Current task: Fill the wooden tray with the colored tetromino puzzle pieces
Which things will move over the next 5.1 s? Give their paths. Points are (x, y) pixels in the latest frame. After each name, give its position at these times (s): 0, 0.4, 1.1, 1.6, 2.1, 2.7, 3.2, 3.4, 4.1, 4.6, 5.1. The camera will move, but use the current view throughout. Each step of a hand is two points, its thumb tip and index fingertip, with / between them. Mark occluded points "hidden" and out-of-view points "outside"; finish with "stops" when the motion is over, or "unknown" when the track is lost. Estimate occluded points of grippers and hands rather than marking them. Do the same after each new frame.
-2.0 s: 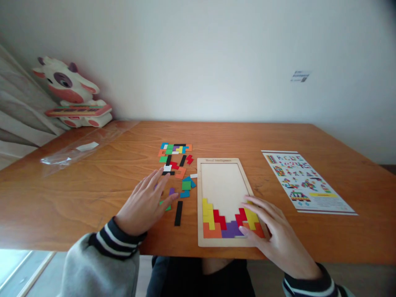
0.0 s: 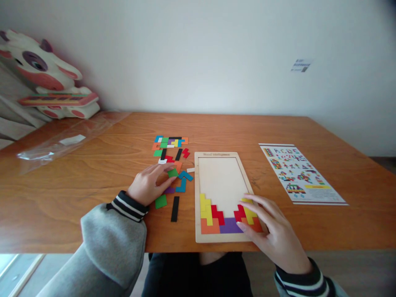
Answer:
green square piece: (173, 173) (202, 194) (227, 205) (227, 212) stops
left hand: (175, 179)/(175, 166) (203, 203)/(204, 189) (222, 219)/(222, 211) (220, 224)/(220, 216) (180, 201)/(184, 195) (167, 200)/(172, 188) (150, 179)/(152, 170) (145, 189)/(147, 174) (141, 187)/(143, 176) (140, 186)/(143, 178) (140, 186)/(146, 181)
right hand: (241, 222)/(241, 205) (245, 221)/(244, 206) (230, 201)/(225, 199) (230, 211)/(224, 207) (242, 212)/(238, 197) (239, 218)/(238, 195) (243, 216)/(241, 198) stops

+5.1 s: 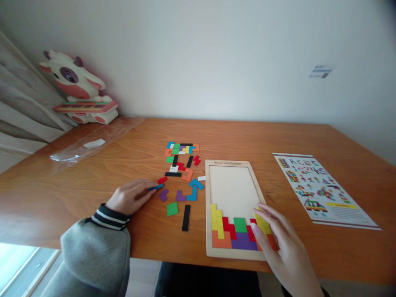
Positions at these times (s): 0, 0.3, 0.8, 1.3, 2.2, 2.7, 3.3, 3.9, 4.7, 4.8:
blue L-shaped piece: (156, 187) (158, 189) (178, 186) (220, 195) (235, 227) (269, 201) (273, 192) (274, 194) hidden hidden
red zigzag piece: (181, 166) (181, 166) (181, 166) (181, 166) (181, 166) (181, 166) (182, 169) (200, 174) (173, 152) (174, 151)
left hand: (154, 191)/(159, 186) (155, 192)/(163, 188) (175, 188)/(182, 182) (210, 195)/(218, 195) (225, 231)/(232, 223) (180, 171)/(185, 164) (187, 171)/(184, 163) (205, 177)/(202, 174) (179, 149)/(177, 154) (180, 150)/(178, 154)
right hand: (256, 228)/(254, 212) (256, 228)/(254, 212) (256, 227)/(254, 212) (257, 229)/(255, 213) (243, 243)/(232, 232) (274, 226)/(272, 209) (275, 213)/(275, 200) (273, 211)/(273, 199) (201, 161)/(204, 157) (196, 162)/(201, 156)

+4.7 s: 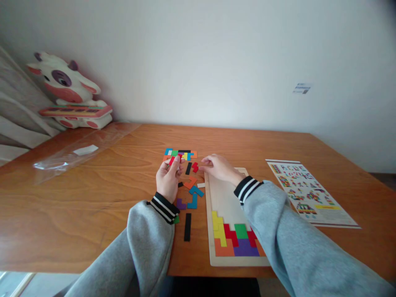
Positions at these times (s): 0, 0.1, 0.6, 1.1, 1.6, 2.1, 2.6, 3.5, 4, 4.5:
red zigzag piece: (174, 160) (174, 159) (175, 159) (174, 159) (169, 159) (171, 159) (208, 173) (232, 198) (231, 190) (231, 203)
red zigzag piece: (195, 167) (195, 167) (194, 167) (189, 166) (188, 167) (189, 166) (247, 177) (241, 174) (247, 176) (245, 175)
left hand: (181, 157)/(177, 161) (182, 158)/(179, 161) (184, 160)/(180, 163) (182, 159)/(175, 155) (175, 157)/(169, 153) (179, 158)/(171, 159) (211, 175)/(207, 165) (233, 199)/(232, 193) (230, 187)/(226, 183) (231, 197)/(230, 197)
right hand: (200, 168)/(202, 164) (195, 169)/(199, 163) (191, 173)/(194, 165) (189, 172)/(190, 163) (185, 170)/(190, 170) (190, 171)/(188, 166) (245, 180)/(244, 172) (245, 180)/(237, 170) (246, 180)/(242, 178) (246, 179)/(244, 173)

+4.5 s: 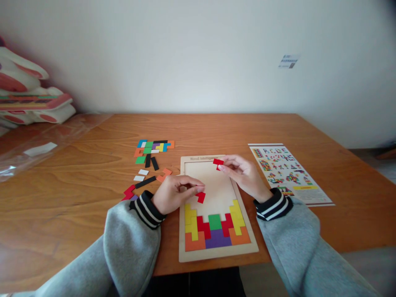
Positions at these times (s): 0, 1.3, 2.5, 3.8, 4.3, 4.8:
red zigzag piece: (201, 196) (200, 211) (200, 214) (201, 220) stops
red zigzag piece: (218, 163) (214, 175) (220, 211) (221, 205) stops
left hand: (203, 189)/(203, 188) (207, 210)/(217, 208) (215, 235)/(219, 224) (214, 237)/(215, 231) stops
right hand: (220, 168)/(220, 162) (217, 177)/(216, 172) (216, 215)/(217, 206) (219, 208)/(221, 203) (219, 210)/(222, 203) (221, 212)/(222, 205)

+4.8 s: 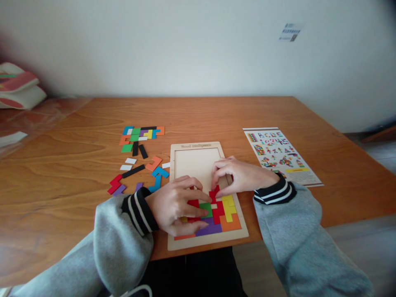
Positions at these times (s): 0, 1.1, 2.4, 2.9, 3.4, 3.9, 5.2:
red zigzag piece: (214, 194) (217, 206) stops
black bar piece: (133, 171) (133, 171) (133, 171) (133, 171) (133, 171) (133, 171) (125, 170)
left hand: (206, 222)/(208, 217) (193, 185)/(207, 183) (142, 202)/(130, 172) (137, 198)/(137, 178) (138, 159)/(137, 147) (145, 159)/(145, 149) (140, 173)/(146, 163)
right hand: (213, 198)/(215, 191) (218, 193)/(211, 185) (244, 186)/(241, 170) (242, 192)/(244, 176) (238, 185)/(237, 174) (236, 188)/(238, 176) (238, 185)/(237, 174)

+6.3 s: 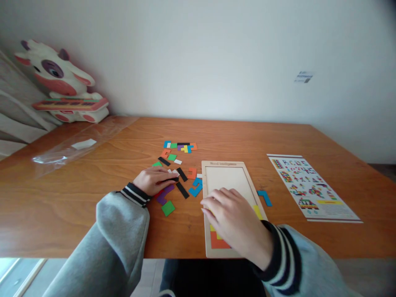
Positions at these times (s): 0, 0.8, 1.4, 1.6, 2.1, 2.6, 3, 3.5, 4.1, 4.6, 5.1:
black bar piece: (170, 180) (172, 178) (184, 172) (188, 160) (193, 154) (215, 175) (213, 168) (211, 169) (211, 169) (211, 169) hidden
black bar piece: (183, 190) (174, 196) (181, 208) (180, 208) (181, 207) (233, 172) (235, 166) (235, 167) (235, 168) hidden hidden
left hand: (174, 181)/(179, 176) (176, 180)/(181, 173) (183, 170)/(189, 168) (189, 162)/(195, 160) (192, 154)/(198, 153) (216, 179)/(220, 180) (216, 182)/(222, 172) (214, 180)/(218, 171) (161, 162)/(170, 159) (166, 164)/(173, 163) (166, 167)/(173, 164)
right hand: (206, 207)/(204, 210) (183, 198)/(185, 195) (188, 202)/(187, 199) (180, 210)/(182, 197) (182, 208)/(179, 200) (237, 173)/(234, 175) (235, 176)/(232, 169) (237, 174)/(234, 167) (241, 166)/(237, 166) (189, 146)/(187, 145) (186, 150)/(187, 147)

